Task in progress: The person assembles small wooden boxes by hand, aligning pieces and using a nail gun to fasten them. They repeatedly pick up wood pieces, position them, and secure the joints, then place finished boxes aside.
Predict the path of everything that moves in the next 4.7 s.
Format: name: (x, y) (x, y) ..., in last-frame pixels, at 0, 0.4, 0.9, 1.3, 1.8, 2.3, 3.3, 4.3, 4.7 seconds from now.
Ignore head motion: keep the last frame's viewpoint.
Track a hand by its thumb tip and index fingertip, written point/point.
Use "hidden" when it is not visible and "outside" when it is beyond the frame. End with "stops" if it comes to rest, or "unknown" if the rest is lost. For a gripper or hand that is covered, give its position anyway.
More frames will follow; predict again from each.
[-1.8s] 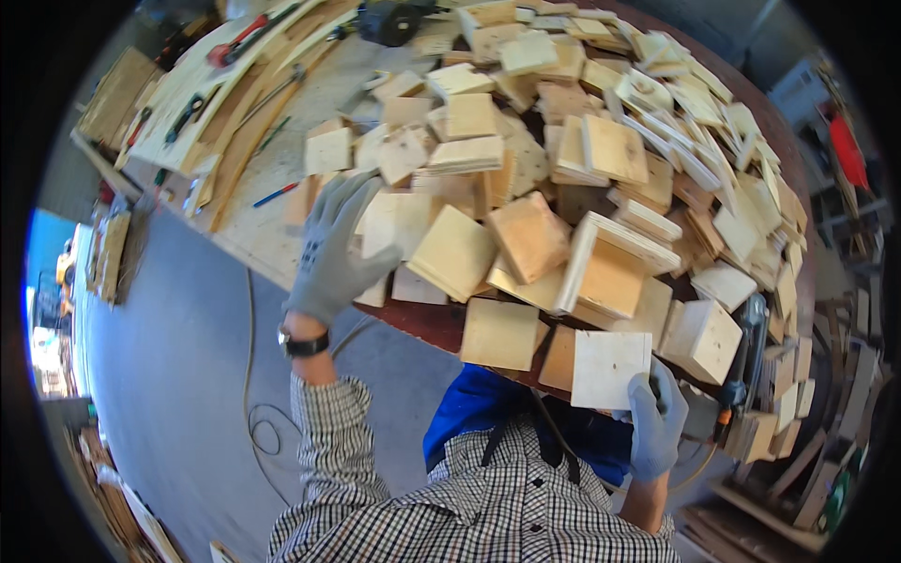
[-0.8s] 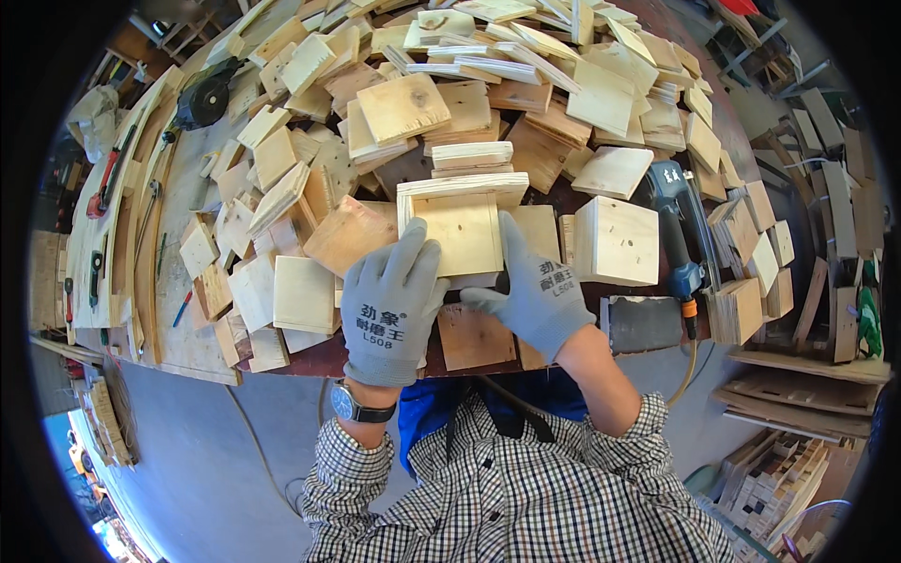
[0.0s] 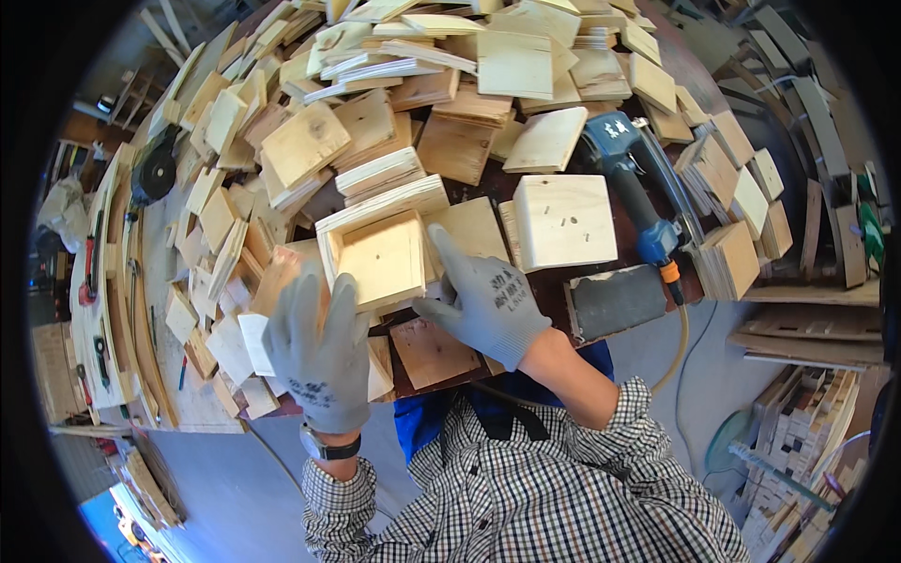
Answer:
pale plywood square with red stamp: (381, 260) (209, 334) (236, 333) (242, 328) stops
reddish-brown grained plywood square: (434, 350) (434, 350) (434, 346) (428, 370) (389, 261) (388, 253) (376, 253) (386, 252) (386, 252)
smooth tan plywood square: (454, 358) (454, 358) (454, 358) (454, 358) (454, 358) (479, 343) (518, 319) (459, 356) (455, 344)
left hand: (351, 309)/(334, 284) (200, 380)/(217, 373) (226, 371)/(227, 358) (239, 357)/(207, 354) (385, 359)/(364, 327) (388, 311)/(375, 272) (366, 304)/(352, 272) (386, 294)/(355, 267) (385, 293)/(356, 267)
right hand: (421, 299)/(437, 228) (485, 328)/(475, 288) (445, 388)/(429, 316) (443, 404)/(419, 330) (407, 307)/(397, 233) (424, 295)/(434, 237) (524, 365)/(536, 330) (496, 394)/(524, 311) (503, 367)/(487, 311)

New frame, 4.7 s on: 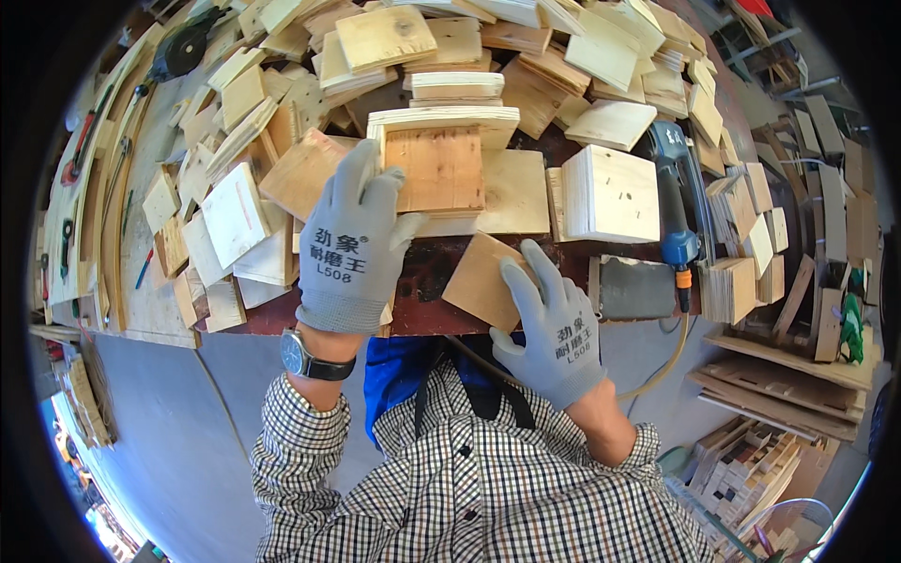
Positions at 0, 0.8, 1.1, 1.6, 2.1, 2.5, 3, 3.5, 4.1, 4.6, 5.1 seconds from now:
smooth tan plywood square: (489, 281) (492, 282) (479, 282) (490, 286) (500, 225) (430, 166) (428, 169) (423, 158) (488, 283) (468, 278) (468, 278)
orange plywood square with dark streak: (306, 175) (306, 175) (306, 175) (306, 175) (306, 175) (306, 175) (306, 175) (306, 175) (319, 176) (331, 246) (426, 330)
left hand: (410, 215)/(390, 177) (383, 220)/(371, 184) (374, 220)/(361, 186) (393, 227)/(382, 163) (395, 239)/(364, 168) (407, 240)/(395, 173) (405, 243)/(404, 185) (333, 241)/(262, 182) (342, 215)/(287, 162) (328, 309)/(275, 245) (368, 353)/(388, 306)
right hand: (505, 332)/(510, 265) (478, 328)/(527, 254) (476, 333)/(514, 254) (492, 346)/(526, 266) (486, 315)/(545, 205) (452, 223)/(468, 126) (448, 227)/(461, 146) (446, 200)/(461, 137) (507, 326)/(506, 279) (499, 319)/(523, 252) (458, 358)/(468, 272)

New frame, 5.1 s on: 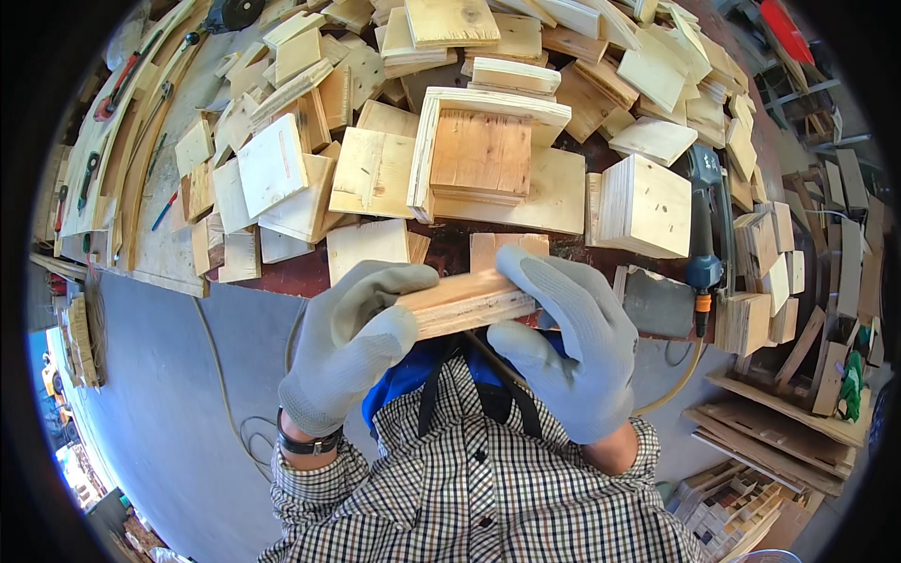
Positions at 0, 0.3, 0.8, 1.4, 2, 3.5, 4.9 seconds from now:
reddish-brown grained plywood square: (481, 153) (481, 153) (480, 156) (500, 156) (511, 185) (408, 241) (386, 245)
orange plywood square with dark streak: (465, 303) (472, 339) (540, 317) (533, 278) (540, 281) stops
left hand: (403, 311)/(421, 280) (402, 324)/(433, 317) (468, 209)/(486, 128) (452, 187)/(459, 133) (483, 229)/(457, 165) (400, 290)/(387, 236) (381, 293)/(380, 247)
right hand: (490, 341)/(518, 248) (495, 366)/(506, 295) (556, 313)/(566, 297) (555, 252)/(580, 228) (594, 206)/(630, 156) (334, 29)/(343, 15) (253, 89)/(256, 66)

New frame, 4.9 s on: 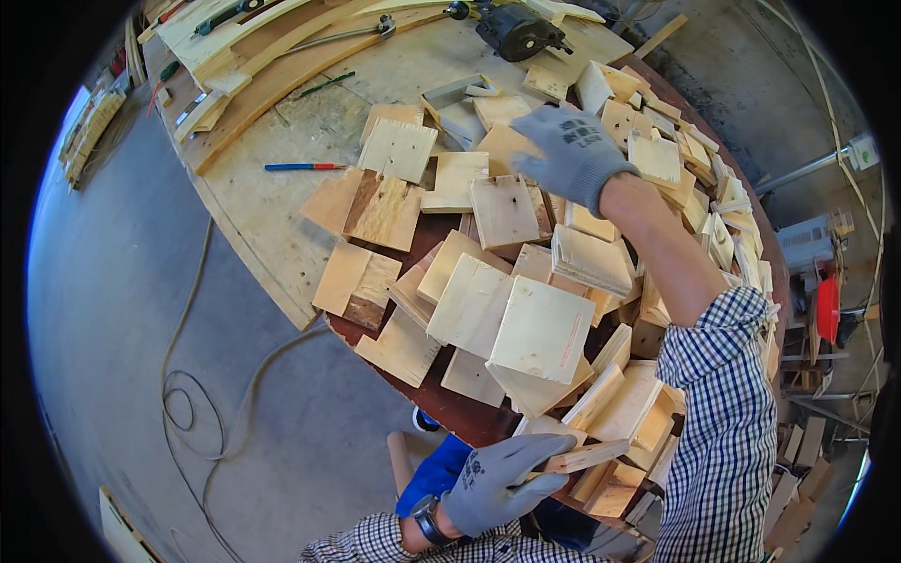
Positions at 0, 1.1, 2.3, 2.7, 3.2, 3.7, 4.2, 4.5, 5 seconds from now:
reddish-brown grained plywood square: (586, 456) (597, 469) (603, 528) (609, 530) (621, 487) (601, 477) (638, 523) (634, 532) (641, 482)
cream plywood square: (713, 426) (713, 426) (713, 426) (709, 425) (759, 445) (623, 516) (633, 519) (613, 528) (730, 454)
left hand: (562, 484)/(566, 443) (568, 490)/(576, 448) (619, 552)/(601, 488) (623, 554)/(604, 497) (618, 499)/(620, 461) (586, 531)/(596, 485) (626, 553)/(638, 480) (637, 561)/(641, 488) (630, 509)/(653, 449)
right hand: (516, 160)/(524, 130) (531, 198)/(509, 159) (734, 463)/(741, 447) (715, 434)/(720, 412) (748, 471)/(759, 463) (585, 557)/(631, 537) (575, 539)/(665, 501) (578, 539)/(659, 515) (704, 475)/(745, 438)

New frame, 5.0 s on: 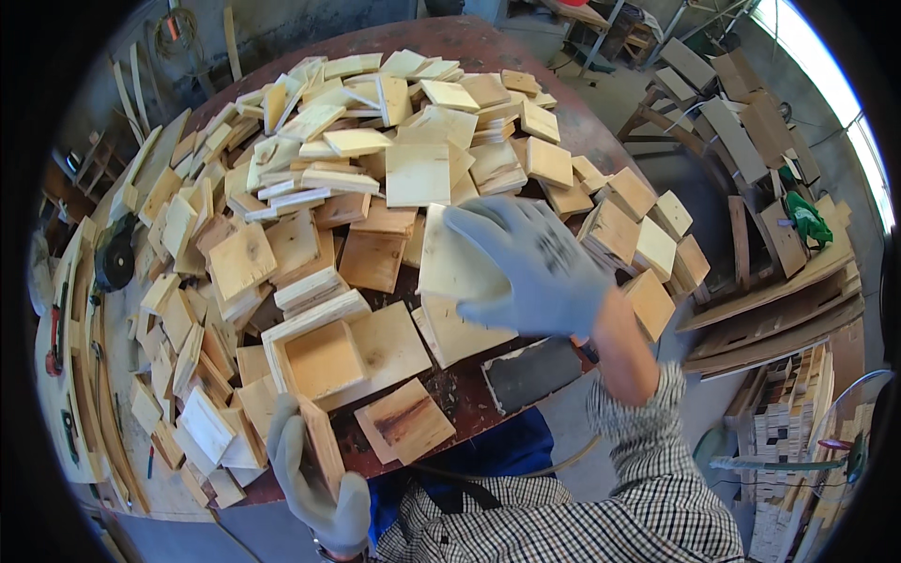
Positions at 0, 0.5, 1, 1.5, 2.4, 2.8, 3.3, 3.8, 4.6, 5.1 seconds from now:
reddish-brown grained plywood square: (322, 443) (329, 367) (320, 368) (325, 365) (322, 367) (323, 361) (327, 365) (332, 368) (304, 399) (279, 430)
cream plywood square: (462, 255) (431, 234) (423, 239) (422, 140) (423, 156) stops
plywood square with two holes: (342, 210) (342, 210) (342, 210) (342, 210) (342, 210) (337, 201) (330, 191) (326, 196) (316, 253) (319, 375)
thick pale plywood block: (339, 180) (339, 180) (339, 180) (339, 180) (336, 184) (336, 152) (333, 154) (326, 156) stops
left hand: (352, 467)/(292, 415) (351, 398)/(323, 360) (351, 402)/(328, 370) (352, 400)/(334, 369) (356, 403)/(333, 369) (357, 399)/(336, 365) (362, 396)/(342, 365) (365, 393)/(345, 364) (331, 420)/(280, 374) (314, 444)/(238, 395)
right hand: (468, 308)/(455, 218) (459, 202)/(443, 184) (418, 214)/(400, 193) (460, 179)/(430, 183) (401, 247)/(374, 251) (363, 227)/(327, 207) (349, 273)/(320, 203) (343, 271)/(323, 212) (381, 229)/(340, 213) (394, 377)/(360, 332)

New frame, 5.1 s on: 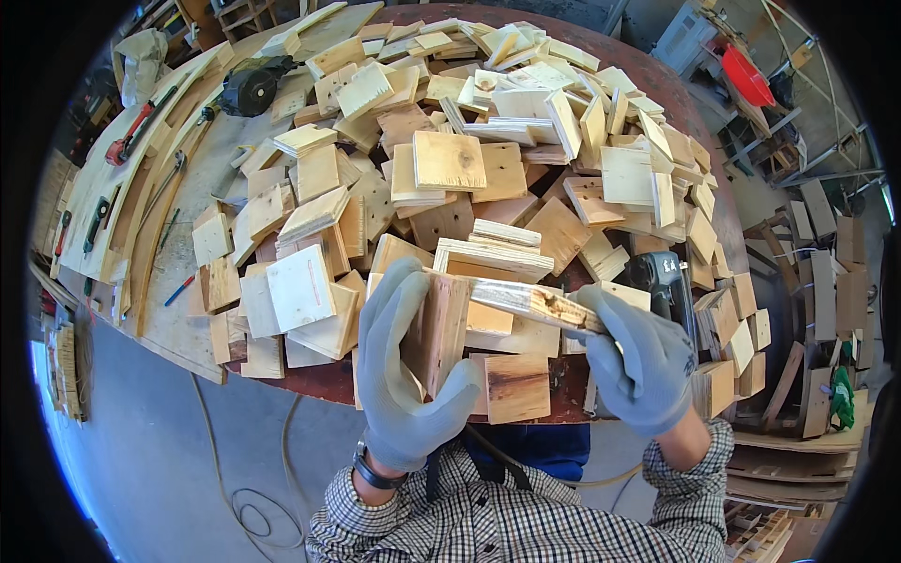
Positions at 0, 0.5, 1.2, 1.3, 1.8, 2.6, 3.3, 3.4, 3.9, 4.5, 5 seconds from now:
reddish-brown grained plywood square: (438, 335) (459, 332) hidden hidden hidden hidden hidden hidden hidden hidden hidden
plywood square with two holes: (535, 304) (541, 300) (519, 314) (521, 312) (536, 316) (478, 294) (472, 289) (472, 289) (462, 280) (456, 285) (464, 291)
left hand: (460, 365)/(418, 278) (470, 359)/(447, 286) (515, 334)/(489, 274) (517, 330)/(491, 272) (519, 325)/(502, 270) (452, 347)/(447, 296) (440, 330)/(449, 291) (445, 329)/(452, 289) (441, 315)/(464, 280) (435, 328)/(465, 286) (442, 331)/(469, 292)
right hand: (584, 339)/(592, 288) (586, 351)/(601, 310) (563, 373)/(559, 335) (562, 373)/(556, 338) (574, 371)/(575, 337) (504, 359)/(502, 318) (487, 343)/(508, 297) (488, 343)/(508, 296) (494, 354)/(533, 310) (485, 343)/(503, 298) (489, 342)/(510, 293)

